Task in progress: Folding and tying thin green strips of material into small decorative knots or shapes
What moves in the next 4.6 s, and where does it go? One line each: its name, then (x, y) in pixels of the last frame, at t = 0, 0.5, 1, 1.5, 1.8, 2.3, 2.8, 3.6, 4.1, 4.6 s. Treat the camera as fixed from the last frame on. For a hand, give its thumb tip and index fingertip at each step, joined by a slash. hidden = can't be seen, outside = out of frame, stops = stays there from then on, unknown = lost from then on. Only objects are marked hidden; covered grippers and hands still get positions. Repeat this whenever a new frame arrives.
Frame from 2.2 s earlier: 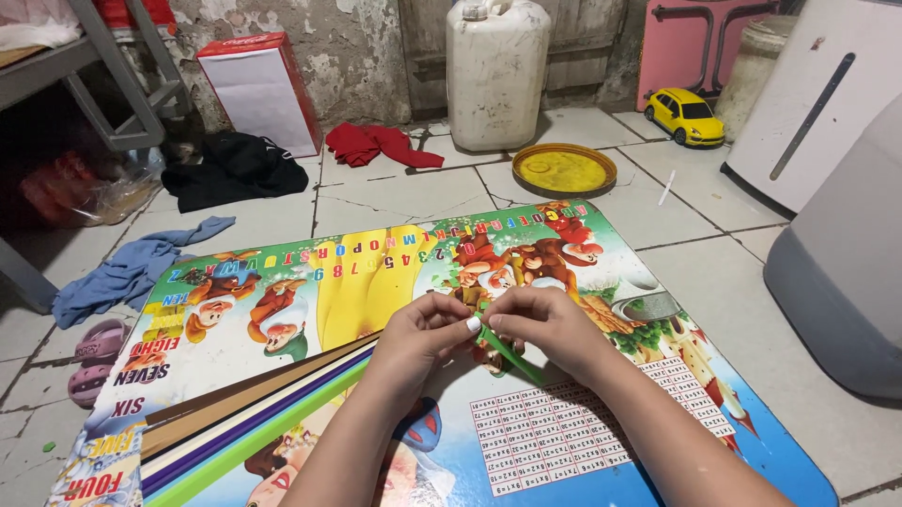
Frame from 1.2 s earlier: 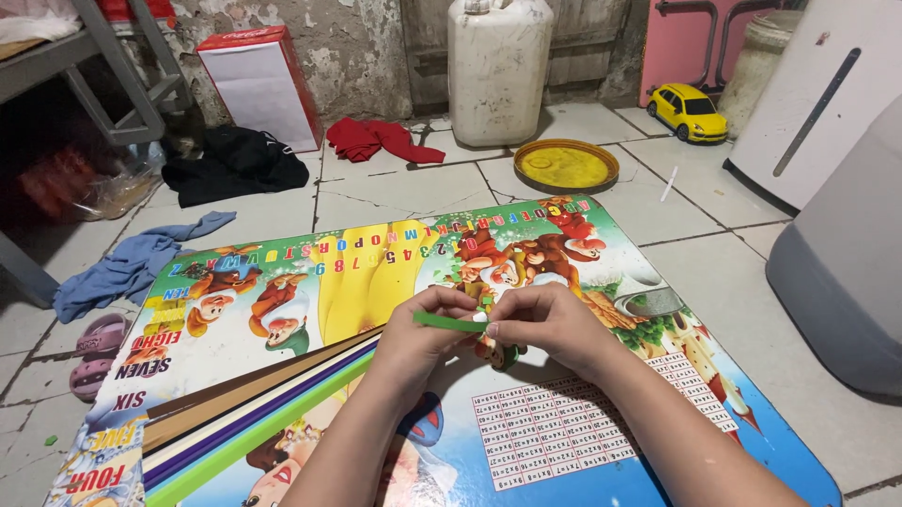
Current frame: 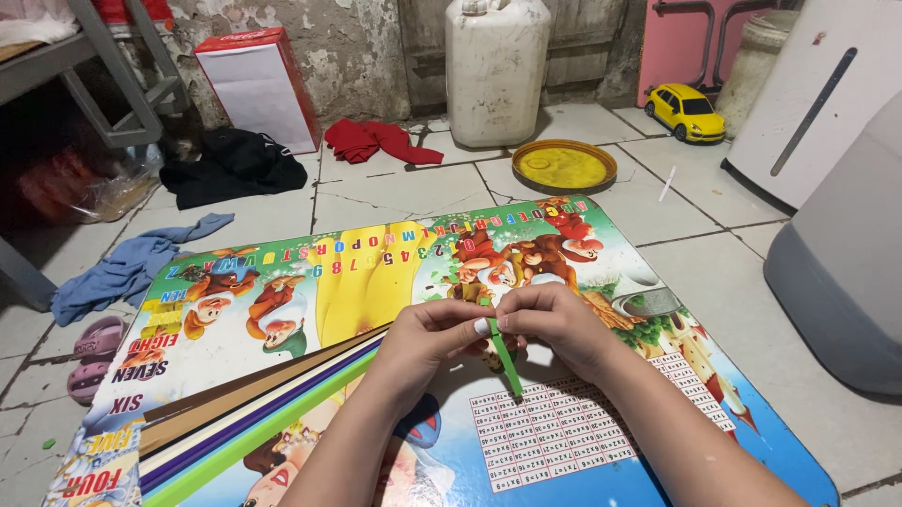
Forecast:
green paper strip (folded into a small knot): (500, 348) (501, 348) (490, 344) (485, 311) (492, 329) (482, 331) (497, 343) (475, 334) (487, 339) (498, 338)
left hand: (486, 328)/(486, 314) (482, 326)/(482, 314) (475, 318)/(473, 309) (477, 320)/(478, 313) (475, 322)/(475, 316) (478, 328)/(464, 315) (476, 329)/(465, 318) (476, 329)/(468, 318) (478, 325)/(480, 320) (483, 332)/(492, 322)
right hand: (502, 326)/(496, 328) (501, 324)/(497, 325) (495, 331)/(488, 311) (486, 329)/(488, 309) (491, 334)/(492, 319) (490, 339)/(487, 334) (508, 331)/(491, 336) (500, 344)/(494, 337) (494, 333)/(489, 325) (505, 326)/(499, 331)

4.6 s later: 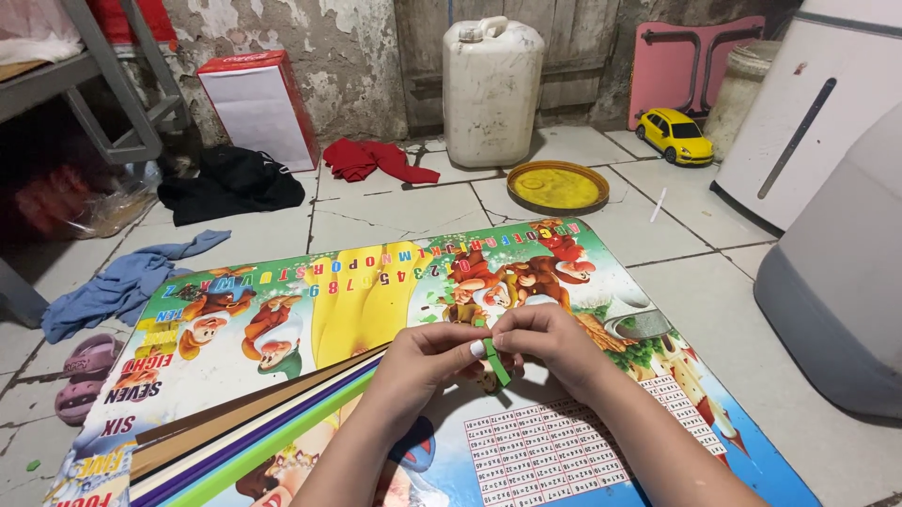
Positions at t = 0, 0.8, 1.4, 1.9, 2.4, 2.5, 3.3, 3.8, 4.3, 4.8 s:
green paper strip (folded into a small knot): (493, 358) (484, 351) (482, 328) (483, 326) (481, 328) (481, 330) (483, 345) (485, 339) (485, 342) (493, 362)
left hand: (478, 352)/(487, 341) (468, 340)/(474, 336) (469, 340)/(476, 334) (475, 347)/(477, 335) (466, 348)/(476, 334) (463, 354)/(478, 336) (481, 356)/(485, 342) (479, 349)/(483, 335) (481, 353)/(485, 339) (487, 371)/(491, 354)
right hand: (500, 345)/(494, 350) (498, 348)/(490, 330) (487, 342)/(488, 334) (490, 335)/(488, 328) (493, 330)/(493, 342) (496, 332)/(496, 348) (490, 347)/(495, 353) (495, 338)/(487, 342) (492, 341)/(492, 347) (493, 356)/(507, 370)

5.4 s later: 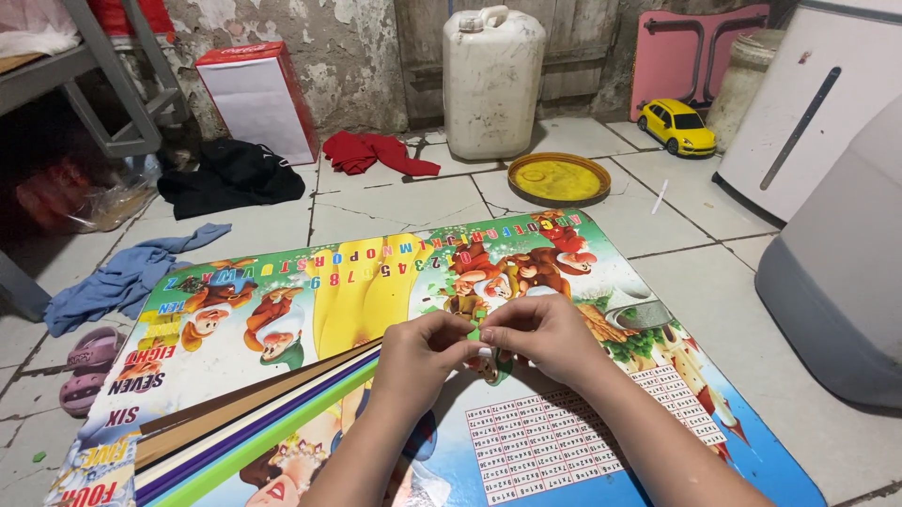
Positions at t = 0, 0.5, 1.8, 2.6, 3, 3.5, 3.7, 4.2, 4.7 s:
green paper strip (folded into a small knot): (481, 339) (476, 333) (476, 338) (475, 330) (473, 326) (472, 327) (470, 326) (473, 322) (476, 320)
left hand: (476, 351)/(472, 338) (464, 341)/(471, 325) (469, 347)/(469, 335) (466, 336)/(471, 319) (465, 333)/(469, 318) (461, 325)/(468, 319) stops

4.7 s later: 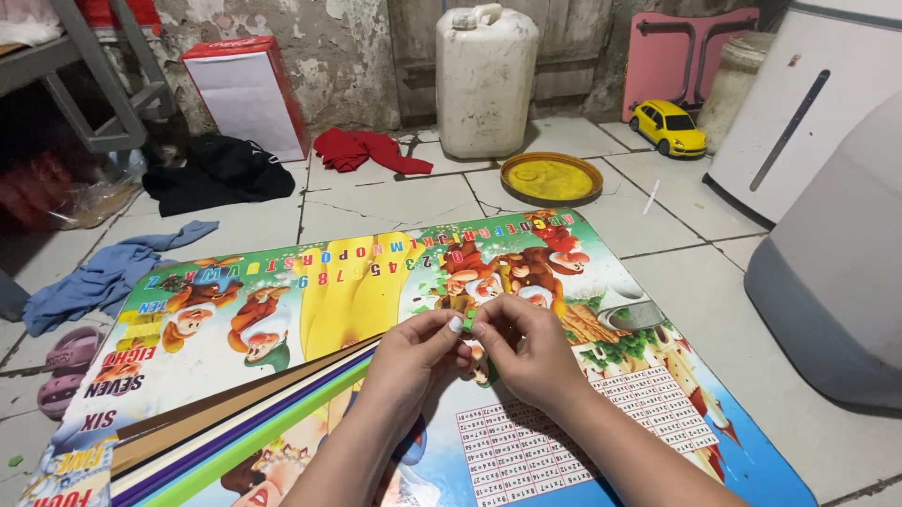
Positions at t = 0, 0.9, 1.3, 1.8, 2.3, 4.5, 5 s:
bundle of multicolored paper strips: (240, 421) (240, 421) (240, 421) (240, 421) (240, 421) (240, 421) (221, 433)
left hand: (453, 324)/(463, 321) (458, 323)/(462, 320) (458, 330)/(470, 326) (453, 319)/(464, 321) (462, 324)/(466, 325) outside/(404, 489) (360, 394)/(341, 367)
right hand: (478, 331)/(476, 333) (474, 333)/(477, 336) (475, 342)/(475, 345) (471, 338)/(477, 339) (479, 334)/(482, 336) (483, 316)/(478, 312) (480, 317)/(477, 323)

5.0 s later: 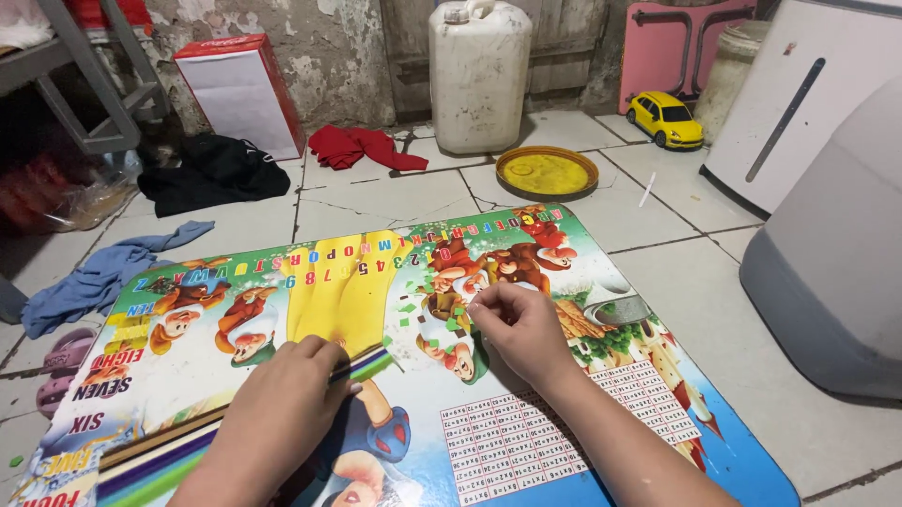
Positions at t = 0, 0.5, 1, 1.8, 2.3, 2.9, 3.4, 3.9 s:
bundle of multicolored paper strips: (218, 430) (377, 422) (380, 420) (257, 444) (223, 426) (245, 423) stops
lime green paper strip: hidden hidden (449, 344) (571, 427) (557, 396) (525, 400) (497, 399) (502, 391)
left hand: (356, 390)/(337, 363) (427, 365)/(419, 353) (425, 362)/(420, 354) (383, 379)/(380, 353) (358, 374)/(361, 349) (473, 352)/(476, 348) (459, 336)/(464, 323) (471, 339)/(471, 327)
right hand: (474, 312)/(472, 317) (447, 335)/(442, 338) (451, 334)/(448, 337) (459, 349)/(458, 353) (471, 343)/(470, 349) (473, 325)/(468, 316) (476, 317)/(470, 322) (481, 322)/(471, 297)

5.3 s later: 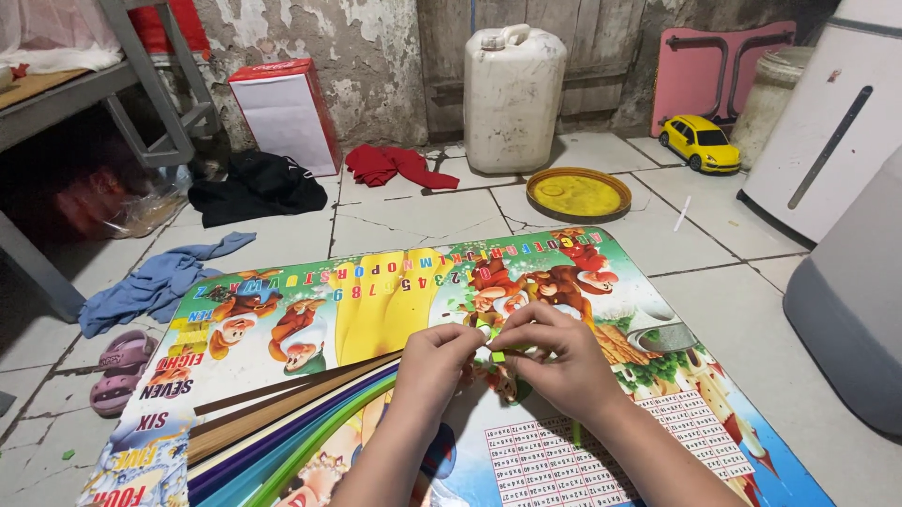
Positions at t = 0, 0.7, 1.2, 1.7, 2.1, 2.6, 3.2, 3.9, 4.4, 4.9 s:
lime green paper strip: (500, 355) (543, 332) (567, 391) (537, 383) (519, 405) (506, 412) (490, 414) (524, 414) (511, 419) (525, 416)
left hand: (478, 336)/(485, 349) (494, 332)/(489, 312) (513, 351)/(504, 318) (497, 337)/(495, 321) (487, 335)/(491, 322) (490, 335)/(493, 320) (497, 342)/(492, 333) (503, 367)/(497, 337) (510, 348)/(504, 326) (500, 349)/(495, 344)
right hand: (503, 362)/(491, 351) (502, 336)/(510, 322) (507, 337)/(522, 309) (509, 344)/(498, 309) (508, 344)/(503, 321) (505, 346)/(505, 327) (502, 353)/(502, 327) (517, 327)/(513, 324) (515, 332)/(510, 330) (512, 333)/(507, 331)

